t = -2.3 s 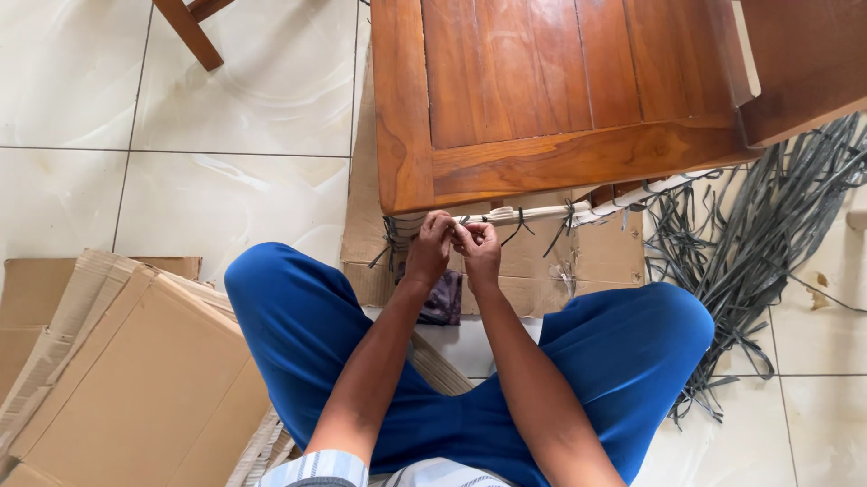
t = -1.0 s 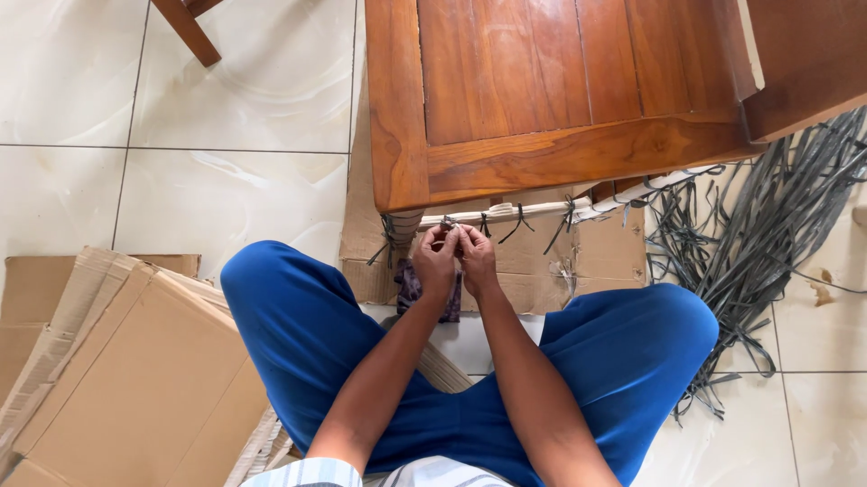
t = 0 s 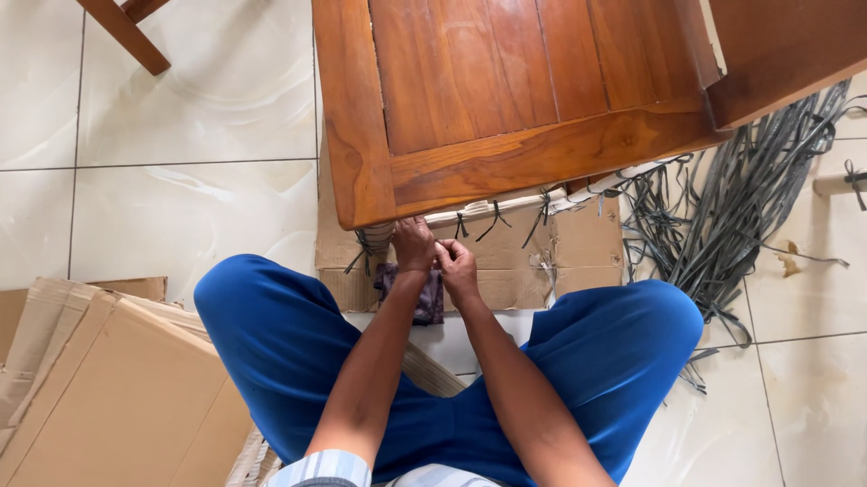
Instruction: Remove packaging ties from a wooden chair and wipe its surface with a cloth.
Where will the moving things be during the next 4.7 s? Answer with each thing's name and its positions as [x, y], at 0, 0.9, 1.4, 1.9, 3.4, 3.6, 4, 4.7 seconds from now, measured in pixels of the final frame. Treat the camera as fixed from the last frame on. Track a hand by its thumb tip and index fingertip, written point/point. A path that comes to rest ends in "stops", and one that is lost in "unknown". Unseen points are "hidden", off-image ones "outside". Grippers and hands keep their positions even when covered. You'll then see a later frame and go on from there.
left hand: [418, 210]/[418, 219] [425, 230]/[423, 233] [425, 231]/[431, 222] [424, 232]/[425, 228] [423, 234]/[423, 231] stops
right hand: [436, 243]/[433, 242] [428, 231]/[424, 223] [430, 232]/[425, 229] [430, 225]/[434, 225] [429, 233]/[425, 228] [428, 232]/[425, 228] [426, 234]/[423, 229] [427, 242]/[429, 237]

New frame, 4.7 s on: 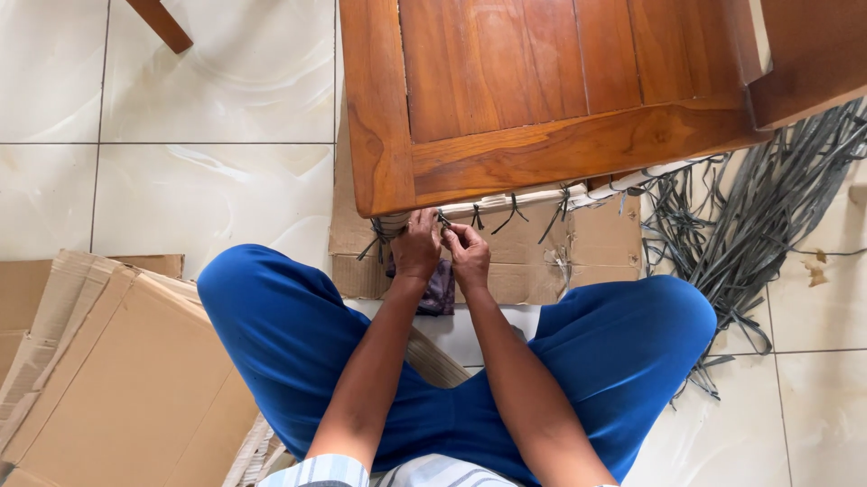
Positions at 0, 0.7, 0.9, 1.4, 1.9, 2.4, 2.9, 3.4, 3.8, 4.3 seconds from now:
purple cloth: [432, 289] [432, 289] [432, 289] [432, 289] [432, 289] [432, 289] [395, 288] [410, 302] [454, 282] [789, 150]
dark packaging tie: [442, 222] [439, 224] [439, 226] [433, 222] [436, 249] [430, 239] stops
left hand: [434, 219]/[435, 214] [436, 219]/[436, 214] [440, 218]/[437, 210] [439, 224]/[432, 205] [441, 248]/[445, 236] [449, 273]/[447, 268] [448, 274]/[445, 270] [442, 264]/[442, 257] [378, 255]/[400, 260] [340, 180]/[335, 152]
right hand: [445, 230]/[446, 225] [442, 254]/[441, 252] [438, 264]/[438, 262] [448, 264]/[448, 261] [511, 235]/[509, 235] [436, 306]/[430, 292] [434, 304]/[446, 270] [430, 288]/[441, 284] [465, 277]/[471, 250] [716, 218]/[758, 181]

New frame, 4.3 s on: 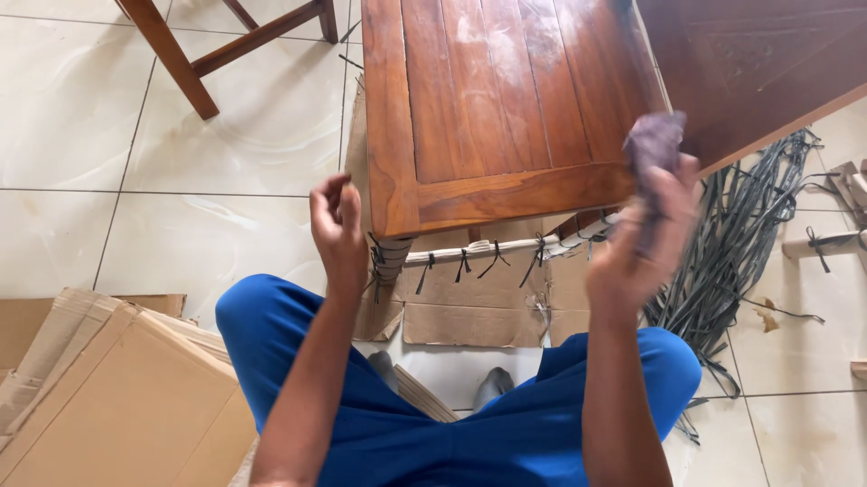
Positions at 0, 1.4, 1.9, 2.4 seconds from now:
wooden chair with slatted seat: [522, 101] [529, 66] [522, 110] [528, 190]
purple cloth: [654, 160] [606, 83] [664, 134] [735, 276]
left hand: [353, 193]/[347, 179] [393, 47]/[405, 45] [448, 137]/[412, 141] [504, 294]/[429, 277]
right hand: [621, 211]/[639, 180] [576, 120]/[561, 99] [622, 147]/[616, 119] [621, 258]/[641, 197]

